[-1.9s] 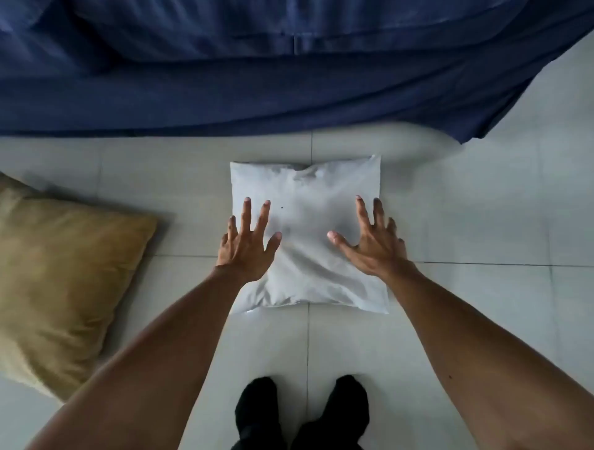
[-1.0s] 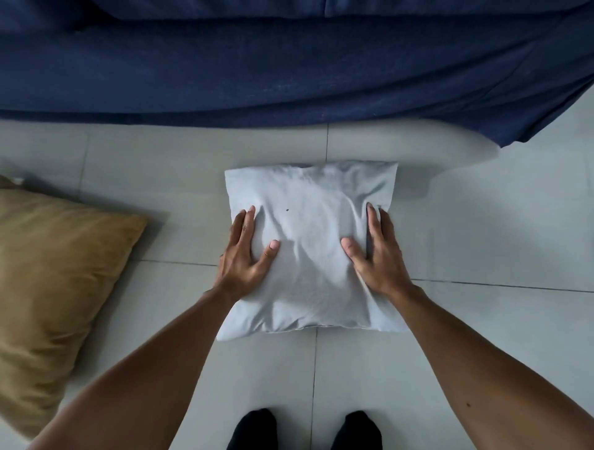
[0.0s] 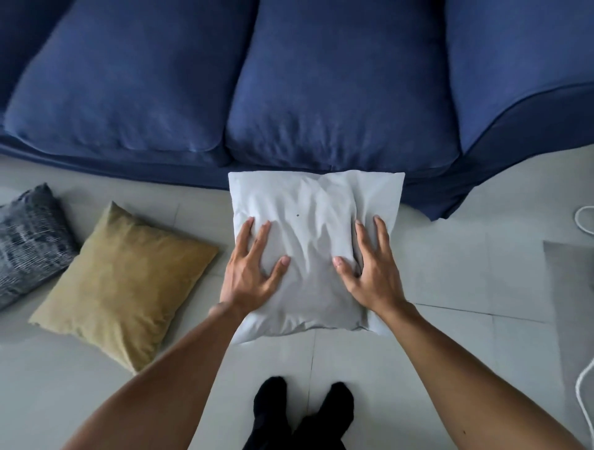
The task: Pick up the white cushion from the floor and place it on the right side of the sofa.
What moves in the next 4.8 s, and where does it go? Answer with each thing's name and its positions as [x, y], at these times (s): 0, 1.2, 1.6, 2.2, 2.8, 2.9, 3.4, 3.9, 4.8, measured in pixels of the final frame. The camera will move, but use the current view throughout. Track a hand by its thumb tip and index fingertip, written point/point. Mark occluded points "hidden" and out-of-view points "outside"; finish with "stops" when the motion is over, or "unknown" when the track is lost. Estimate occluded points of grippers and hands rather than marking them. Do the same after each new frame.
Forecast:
white cushion: [313, 251] outside outside outside outside outside outside outside outside
left hand: [285, 257]/[265, 221] outside outside outside outside outside outside outside outside
right hand: [337, 256]/[359, 220] outside outside outside outside outside outside outside outside

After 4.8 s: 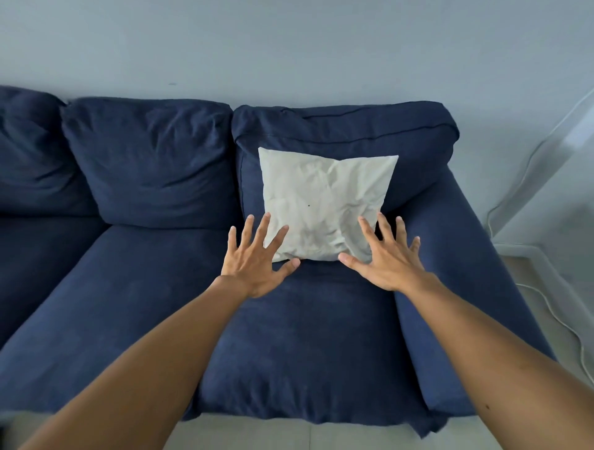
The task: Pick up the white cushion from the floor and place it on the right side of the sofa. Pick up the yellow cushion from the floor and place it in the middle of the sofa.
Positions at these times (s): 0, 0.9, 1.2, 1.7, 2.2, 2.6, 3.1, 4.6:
left hand: [297, 259]/[284, 223] [144, 342]/[153, 286] [83, 401]/[98, 335] outside outside outside outside outside
right hand: [341, 256]/[363, 217] [222, 338]/[274, 275] [160, 402]/[223, 324] outside/[106, 440] outside outside outside outside

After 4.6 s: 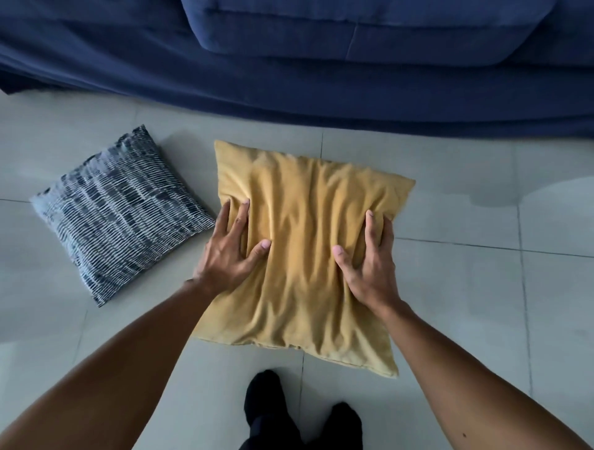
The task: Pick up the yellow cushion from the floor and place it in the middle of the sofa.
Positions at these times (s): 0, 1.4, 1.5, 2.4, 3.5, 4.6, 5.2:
yellow cushion: [304, 255] outside outside outside outside outside outside

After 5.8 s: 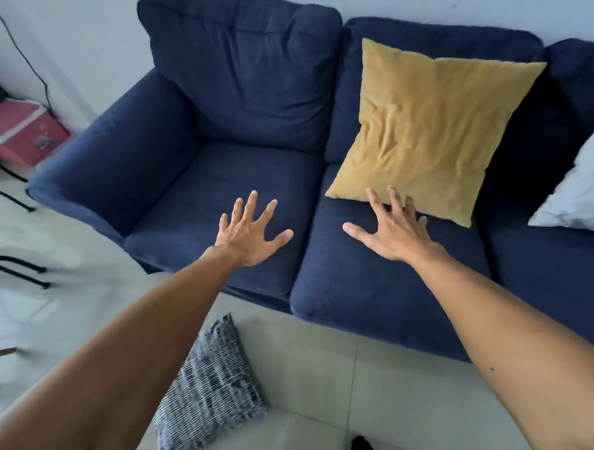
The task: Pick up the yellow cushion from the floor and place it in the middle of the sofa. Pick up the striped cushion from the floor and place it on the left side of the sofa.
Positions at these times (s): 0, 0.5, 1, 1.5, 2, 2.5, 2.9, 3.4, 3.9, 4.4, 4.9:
black-and-white striped cushion: [206, 390] [206, 390] [206, 390] [206, 390] [206, 390] [214, 386] [208, 386] [182, 379] [141, 343] [124, 275] [137, 184]
left hand: [290, 232]/[272, 200] [171, 304]/[157, 271] [121, 352]/[107, 323] [160, 382]/[144, 361] [181, 388]/[165, 374] [179, 388]/[157, 379] [170, 387]/[151, 374] [133, 392]/[111, 377] [71, 371]/[38, 350] [46, 295]/[6, 267] [59, 180]/[22, 141]
right hand: [346, 225]/[371, 190] [225, 294]/[251, 251] [172, 340]/[195, 295] [186, 368]/[201, 330] [207, 378]/[216, 345] [205, 375]/[215, 345] [195, 376]/[202, 346] [165, 373]/[170, 338] [115, 345]/[122, 301] [102, 272]/[106, 224] [115, 167]/[124, 117]

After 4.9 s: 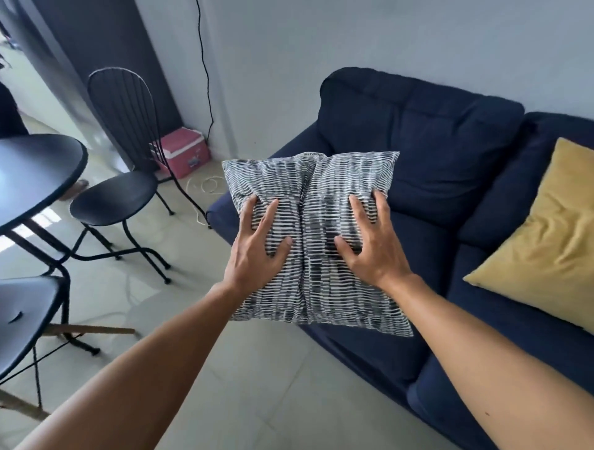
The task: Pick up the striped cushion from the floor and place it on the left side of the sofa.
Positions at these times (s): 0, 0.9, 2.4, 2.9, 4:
black-and-white striped cushion: [314, 239] [385, 162] [393, 179] [390, 183] [393, 186]
left hand: [290, 237]/[275, 201] [364, 161]/[363, 132] [369, 181]/[373, 159] [362, 180]/[363, 160] [362, 173]/[366, 154]
right hand: [337, 236]/[353, 195] [405, 168]/[433, 140] [401, 193]/[418, 174] [398, 193]/[423, 173] [387, 182]/[408, 162]

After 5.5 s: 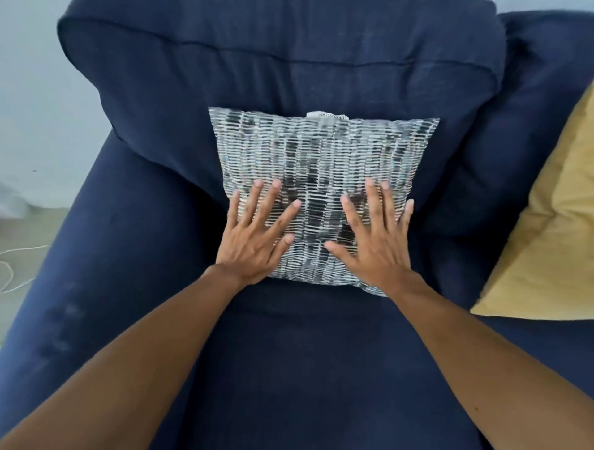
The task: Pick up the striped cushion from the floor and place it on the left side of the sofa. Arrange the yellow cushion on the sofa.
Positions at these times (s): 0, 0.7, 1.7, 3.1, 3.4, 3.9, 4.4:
left hand: [289, 232]/[292, 196] [274, 231]/[280, 204] [290, 168]/[294, 135] [366, 187]/[365, 127] [507, 222]/[498, 157] outside outside
right hand: [328, 241]/[346, 193] [341, 263]/[357, 213] [330, 183]/[345, 135] [505, 240]/[538, 158] outside outside outside

